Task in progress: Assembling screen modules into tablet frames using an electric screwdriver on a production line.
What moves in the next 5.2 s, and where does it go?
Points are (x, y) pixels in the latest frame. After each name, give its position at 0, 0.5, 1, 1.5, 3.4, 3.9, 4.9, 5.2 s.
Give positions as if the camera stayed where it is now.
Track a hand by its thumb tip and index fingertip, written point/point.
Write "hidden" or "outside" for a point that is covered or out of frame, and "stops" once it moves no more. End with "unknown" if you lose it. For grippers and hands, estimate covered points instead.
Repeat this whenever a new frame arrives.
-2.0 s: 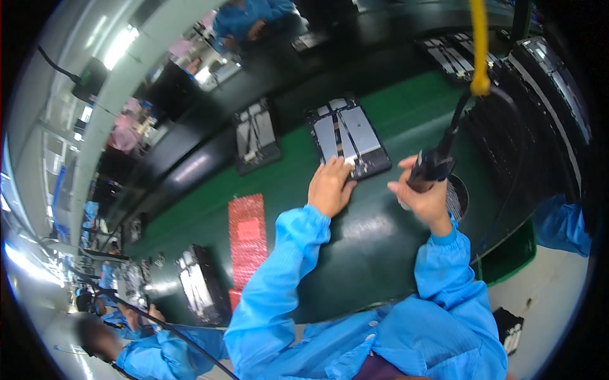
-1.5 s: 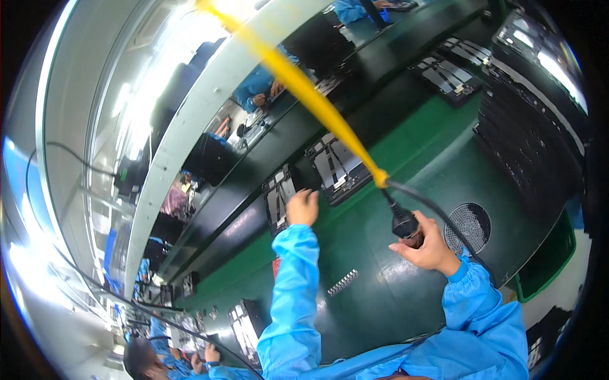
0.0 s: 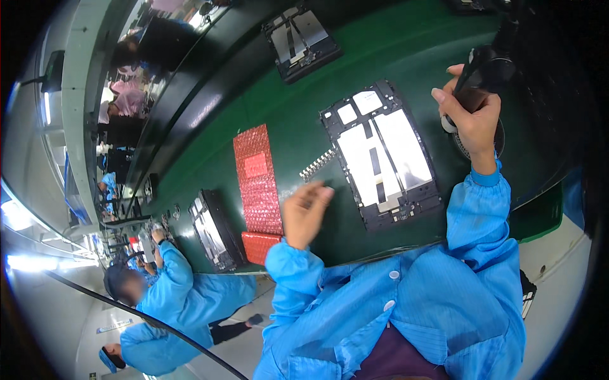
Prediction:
black electric screwdriver: (479, 84) (492, 88) (517, 81) (491, 75) (336, 98) (340, 95) (334, 100) (334, 101)
strip of small metal parts: (318, 164) (309, 163) (315, 178) (310, 176) stops
left hand: (329, 193)/(323, 185) (296, 182)/(289, 176) (297, 188)/(289, 188) (366, 196)/(360, 197) (348, 149)/(347, 148) stops
right hand: (437, 93)/(445, 71) (445, 100)/(453, 71) (476, 82)/(483, 75) (455, 80)/(463, 69) (302, 138)/(303, 117) (307, 134)/(307, 111) (303, 138)/(304, 118) (305, 139)/(305, 118)

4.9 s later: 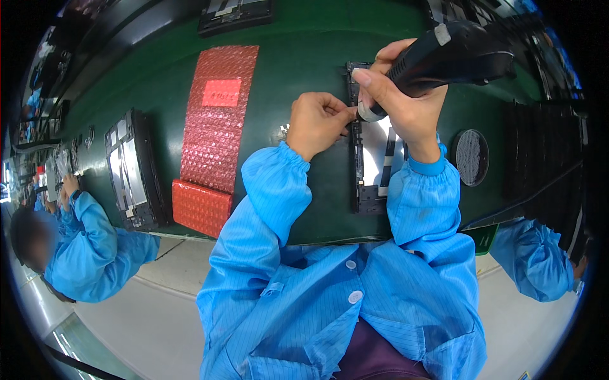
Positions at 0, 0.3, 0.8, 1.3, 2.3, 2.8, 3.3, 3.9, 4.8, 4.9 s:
black electric screwdriver: (433, 65) (427, 65) (417, 75) (539, 155) (534, 137) (536, 139) (528, 132) (540, 164) (521, 136) (522, 139)
round black screw tray: (471, 158) (471, 158) (471, 158) (471, 158) (486, 135) (492, 119) (466, 166) stops
left hand: (354, 110)/(346, 116) (351, 110)/(345, 115) (344, 109)/(338, 112) (367, 117)/(356, 112) (476, 149)/(490, 108) (483, 135)/(494, 95) (454, 111)/(454, 95) (398, 140)/(401, 131) (372, 107)/(372, 94) (378, 155)/(381, 139)
right hand: (358, 76)/(372, 56) (351, 79)/(371, 57) (358, 90)/(379, 58) (522, 133)/(530, 133) (520, 124)/(526, 125) (517, 126)/(525, 126) (510, 118)/(520, 121) (514, 138)/(524, 135) (492, 122)/(500, 117) (492, 123)/(501, 118)

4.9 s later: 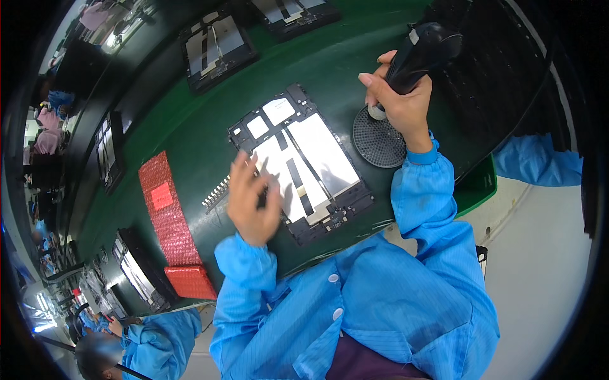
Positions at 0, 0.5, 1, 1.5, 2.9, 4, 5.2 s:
black electric screwdriver: (415, 62) (382, 74) (249, 87) (252, 90) (424, 195) (344, 124) (431, 79)
black tablet frame with silver panel: (301, 164) (301, 164) (301, 164) (301, 164) (259, 186) (98, 156) (98, 156)
black tablet frame with silver panel: (217, 47) (217, 47) (217, 47) (217, 47) (217, 47) (173, 90) (307, 158)
left hand: (278, 187)/(269, 174) (346, 234)/(342, 208) (237, 203)/(207, 191) (236, 201)/(207, 191) (287, 232)/(253, 209) (154, 147)/(149, 114) (311, 231)/(300, 207)
right hand: (364, 78)/(374, 63) (316, 97)/(325, 59) (217, 144)/(217, 116) (219, 144)/(221, 119) (409, 246)/(373, 231) (305, 181)/(298, 150) (366, 105)/(373, 56)

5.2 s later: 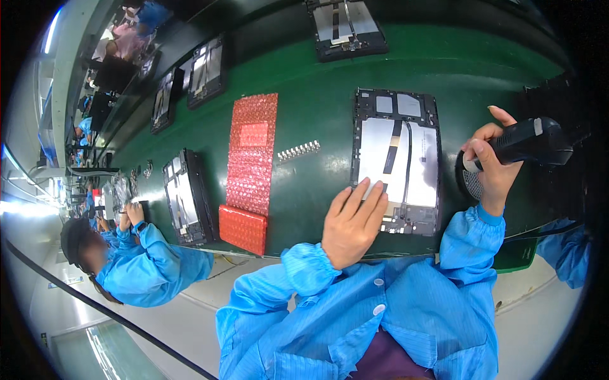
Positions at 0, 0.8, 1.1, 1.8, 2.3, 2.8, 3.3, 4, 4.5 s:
black electric screwdriver: (521, 142) (524, 145) (543, 144) (526, 129) (519, 122) (516, 140) (486, 125) (429, 97) (424, 94)
left hand: (380, 223)/(383, 198) (289, 162)/(284, 158) (283, 168)/(277, 168) (407, 222)/(406, 225) (405, 222)/(408, 221) (387, 200)/(387, 193) (340, 142)/(342, 140) (350, 136)/(351, 136) (341, 140)/(343, 136)
right hand: (472, 139)/(488, 105) (479, 143)/(491, 108) (505, 134)/(522, 105) (488, 121)/(501, 110) (480, 118)/(490, 109) (494, 129)/(502, 114) (431, 121)/(448, 97) (362, 121)/(377, 91) (359, 115)/(374, 87)

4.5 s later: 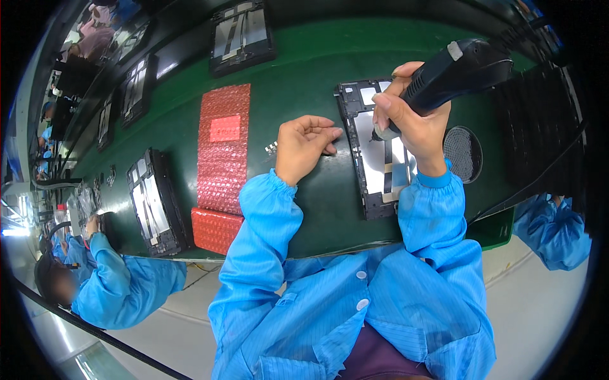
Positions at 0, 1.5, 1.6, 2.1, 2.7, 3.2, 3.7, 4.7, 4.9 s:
black electric screwdriver: (445, 81) (405, 65) (405, 65) (388, 70) (515, 103) (511, 119) (502, 117) (388, 49) (387, 49)
left hand: (335, 129)/(336, 124) (352, 130)/(348, 123) (353, 130)/(349, 123) (351, 125)/(352, 124) (349, 128)/(344, 126) (339, 127)/(335, 126) (337, 127)/(333, 124) (364, 161)/(348, 152) (364, 162)/(348, 151)
right hand: (377, 98)/(391, 70) (344, 90)/(357, 71) (343, 91)/(356, 70) (331, 107)/(341, 85) (460, 94)/(477, 73) (475, 112)/(484, 104) (466, 113)/(475, 109) (336, 78)/(346, 60) (335, 79)/(344, 60)

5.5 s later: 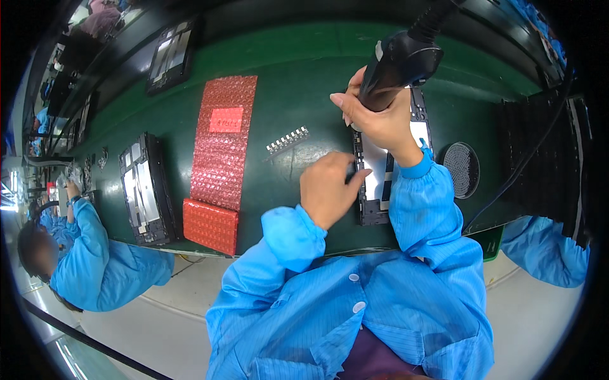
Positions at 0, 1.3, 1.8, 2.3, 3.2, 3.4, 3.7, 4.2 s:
black electric screwdriver: (392, 71) (425, 130) (469, 136) (450, 127) (537, 150) (538, 161) (517, 145) (508, 134)
black tablet frame with silver panel: (385, 160) (453, 93) stops
black tablet frame with silver panel: (171, 55) (171, 55) (151, 56) (147, 72) (378, 124) (384, 151) (386, 156) (380, 154)
left hand: (368, 179)/(354, 163) (391, 82)/(411, 72) (173, 67)/(169, 68) (118, 112)/(116, 120) (331, 162)/(323, 133) (360, 192)/(349, 167) (357, 205)/(335, 169) (371, 226)/(382, 201)
right hand: (334, 99)/(348, 85) (391, 153)/(399, 137) (419, 149)/(433, 128) (403, 134)/(410, 120) (501, 137)/(516, 117) (506, 145)/(518, 134) (486, 136)/(498, 126) (476, 130)/(487, 120)

